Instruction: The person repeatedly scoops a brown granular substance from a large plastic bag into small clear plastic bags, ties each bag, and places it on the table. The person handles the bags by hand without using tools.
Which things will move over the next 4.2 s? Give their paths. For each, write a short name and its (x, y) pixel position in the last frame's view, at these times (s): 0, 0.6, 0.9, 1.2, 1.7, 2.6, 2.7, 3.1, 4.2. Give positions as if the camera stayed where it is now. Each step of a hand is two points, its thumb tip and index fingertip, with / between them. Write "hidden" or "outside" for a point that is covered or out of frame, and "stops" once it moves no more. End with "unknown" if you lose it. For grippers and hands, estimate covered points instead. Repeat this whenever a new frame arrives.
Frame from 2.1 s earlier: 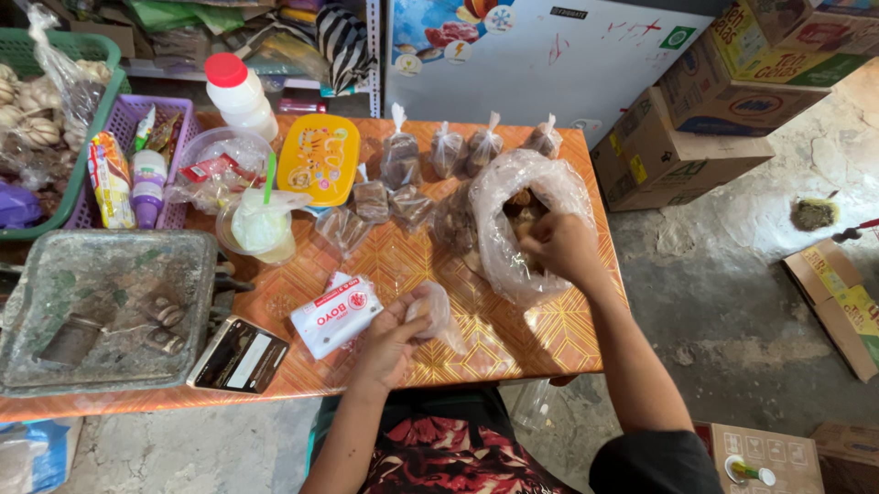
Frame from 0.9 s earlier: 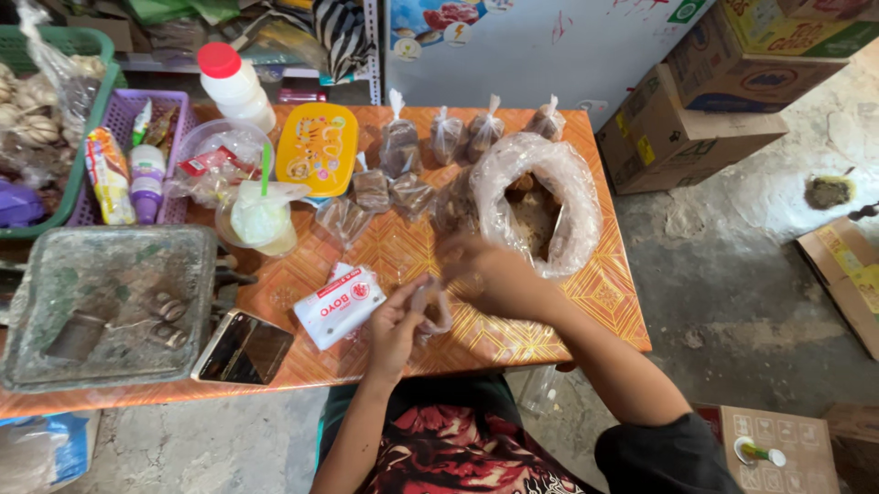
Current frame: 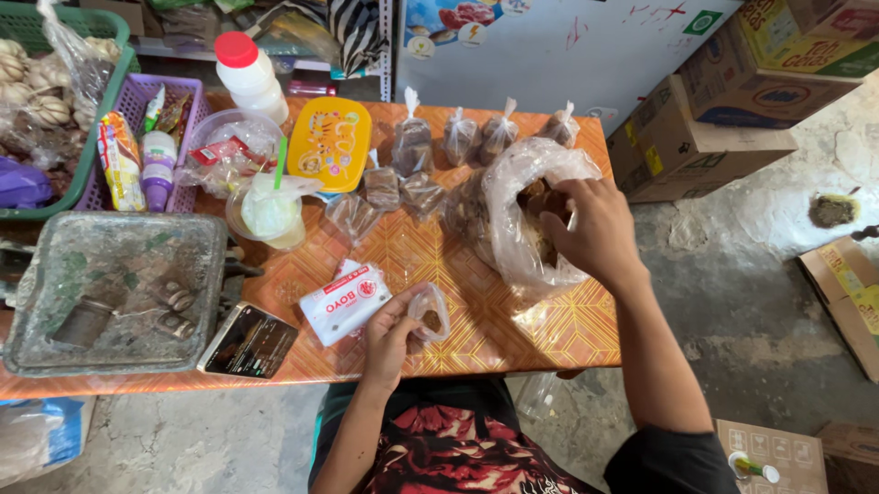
small clear plastic bag: (429, 316) (418, 314) (418, 316) (425, 323) (432, 321) (427, 317) (425, 318) (424, 318) (423, 334)
brown palm sugar block: (556, 204) (424, 296) (420, 301) (428, 304) (435, 310) (431, 307) (428, 307) (424, 309) hidden
left hand: (416, 318)/(424, 287) (412, 311)/(416, 275) (408, 307)/(415, 273) (421, 314)/(427, 276) (421, 318)/(424, 277) (414, 317)/(418, 282) (417, 316)/(417, 282) (410, 311)/(408, 284) (405, 301)/(393, 260)
right hand: (544, 219)/(555, 195) (426, 314)/(425, 282) (425, 322)/(425, 288) (436, 315)/(426, 291) (451, 305)/(446, 290) (522, 221)/(514, 218) (523, 226)/(518, 220) (510, 257)/(511, 230) (429, 327)/(415, 310)

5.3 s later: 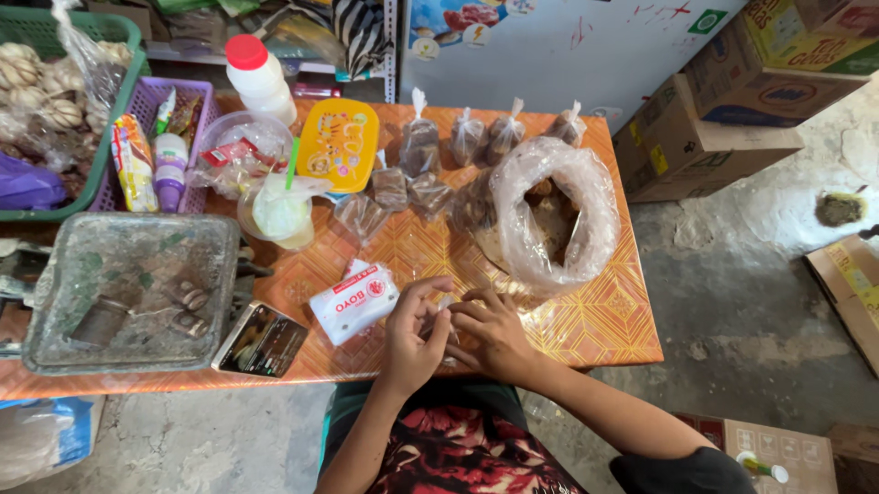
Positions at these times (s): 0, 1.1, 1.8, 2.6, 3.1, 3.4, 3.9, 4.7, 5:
small clear plastic bag: (442, 327) (477, 311) (461, 321) (456, 321) (497, 272) (469, 296) (454, 285) (445, 277) (461, 292)
left hand: (447, 310)/(445, 279) (436, 319)/(434, 309) (402, 305)/(408, 300) (421, 285)/(473, 288) (420, 288)/(431, 277) (490, 328)/(446, 264) (466, 306)/(442, 268) (451, 312)/(443, 285) (467, 331)/(450, 287)
right hand: (448, 345)/(447, 320) (492, 318)/(504, 300) (465, 333)/(478, 311) (468, 312)/(462, 306) (499, 265)/(497, 251) (462, 281)/(466, 275) (451, 282)/(448, 253) (465, 292)/(456, 275) (474, 270)/(462, 273)

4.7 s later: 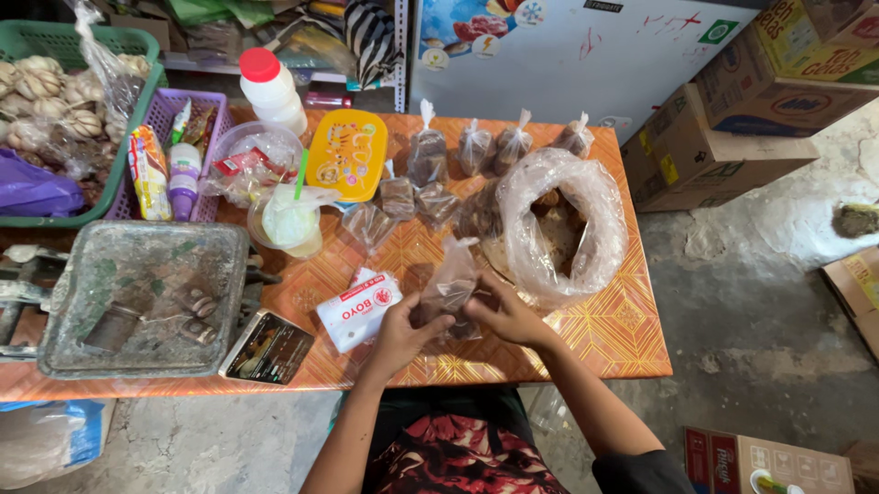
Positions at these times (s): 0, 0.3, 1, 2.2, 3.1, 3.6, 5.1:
small clear plastic bag: (448, 288) (464, 304) (458, 311) (457, 317) (464, 306) (463, 295) (451, 316)
left hand: (454, 323)/(446, 296) (469, 344)/(453, 298) (482, 350)/(442, 289) (443, 333)/(416, 282) (420, 327)/(435, 299) (456, 329)/(424, 280) (410, 307)/(416, 292)
right hand: (468, 304)/(460, 286) (477, 281)/(465, 284) (468, 296)/(478, 294) (471, 334)/(482, 308) (481, 306)/(490, 297) (475, 280)/(478, 274) (494, 320)/(479, 309)

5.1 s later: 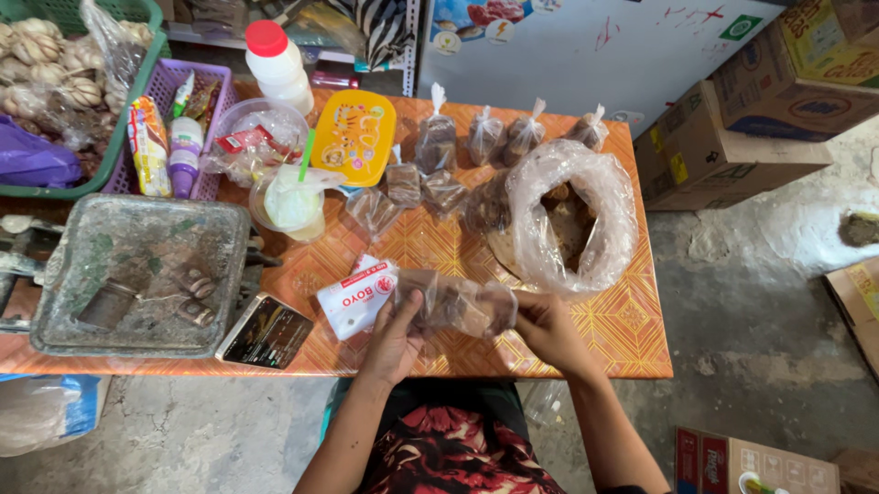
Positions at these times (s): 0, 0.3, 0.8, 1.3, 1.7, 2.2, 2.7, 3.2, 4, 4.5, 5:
small clear plastic bag: (456, 305) (452, 307) (453, 316) (458, 319) (455, 318) (457, 310) (432, 313) (430, 310) (429, 310) (427, 316) (468, 302)
left hand: (415, 294)/(421, 279) (425, 300)/(420, 270) (430, 295)/(419, 283) (432, 323)/(425, 285) (424, 309)/(411, 310) (423, 304)/(417, 300) (495, 310)/(477, 297) (492, 319)/(494, 292) (492, 317)/(496, 303) (491, 316)/(498, 307) (456, 296)/(460, 293)
right hand: (499, 312)/(484, 300) (476, 313)/(475, 295) (475, 317)/(466, 309) (488, 315)/(488, 300) (487, 318)/(494, 312) (495, 315)/(497, 305) (483, 320)/(489, 304) (474, 323)/(483, 304) (472, 324)/(479, 308) (468, 348)/(476, 317) (469, 322)/(465, 308)

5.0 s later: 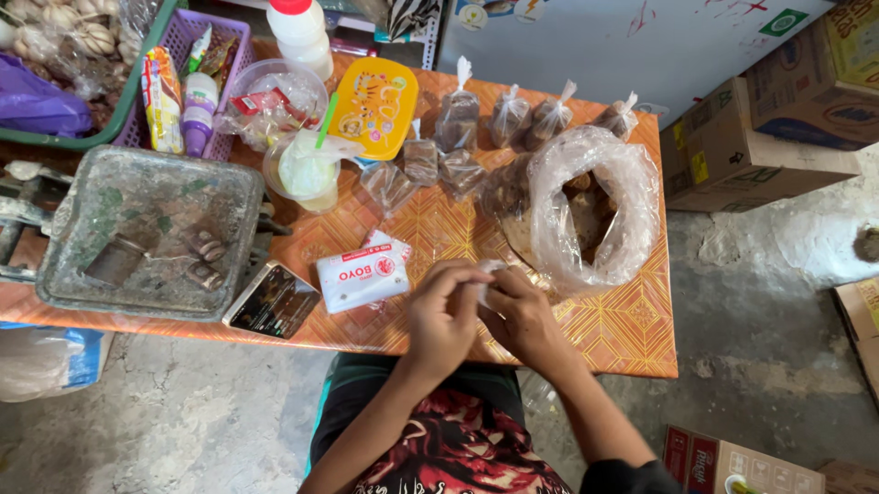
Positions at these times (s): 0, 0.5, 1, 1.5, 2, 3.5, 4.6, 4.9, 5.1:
small clear plastic bag: (483, 291) (479, 308) (491, 300) (501, 289) (495, 293) (479, 288) (465, 284) (472, 286) (474, 302)
left hand: (474, 283)/(478, 281) (474, 309)/(482, 306) (462, 299)/(483, 293) (487, 301)/(495, 260) (487, 302)/(492, 259) (445, 312)/(456, 295) (453, 270)/(434, 248) (467, 268)/(457, 253) (471, 316)/(467, 253)
right hand: (482, 311)/(479, 297) (475, 338)/(473, 319) (523, 298)/(500, 282) (513, 275)/(530, 242) (512, 276)/(521, 264) (603, 233)/(611, 217) (478, 284)/(483, 284) (463, 294)/(480, 288) (479, 302)/(497, 293)

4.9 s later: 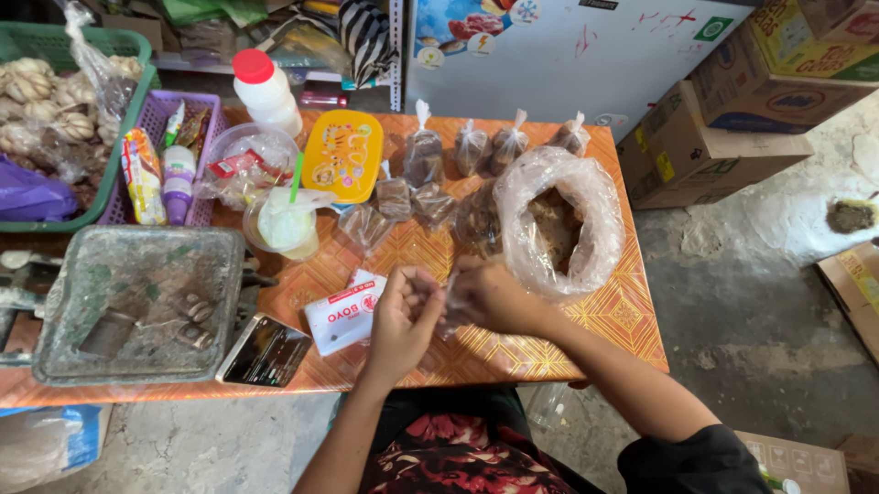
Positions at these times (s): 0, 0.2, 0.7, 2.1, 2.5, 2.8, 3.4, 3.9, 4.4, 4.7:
small clear plastic bag: (450, 310) (452, 325) (456, 344) (482, 334) (450, 368) (442, 386) (489, 383) (487, 306) (460, 338) hidden
left hand: (443, 293)/(432, 280) (452, 340)/(439, 280) (481, 332)/(484, 333) (509, 327)/(501, 330) (484, 330)/(485, 328) (475, 347)/(477, 363) (495, 334)/(548, 331) (469, 303)/(471, 264) (474, 319)/(467, 290) (480, 341)/(477, 335)
right hand: (443, 319)/(458, 311) (456, 324)/(473, 313) (474, 250)/(498, 269) (519, 227)/(516, 234) (499, 336)/(451, 326) (509, 341)/(488, 323) (508, 306)/(497, 289) (478, 277)/(478, 279) (468, 300)/(463, 304) (472, 307)/(462, 305)

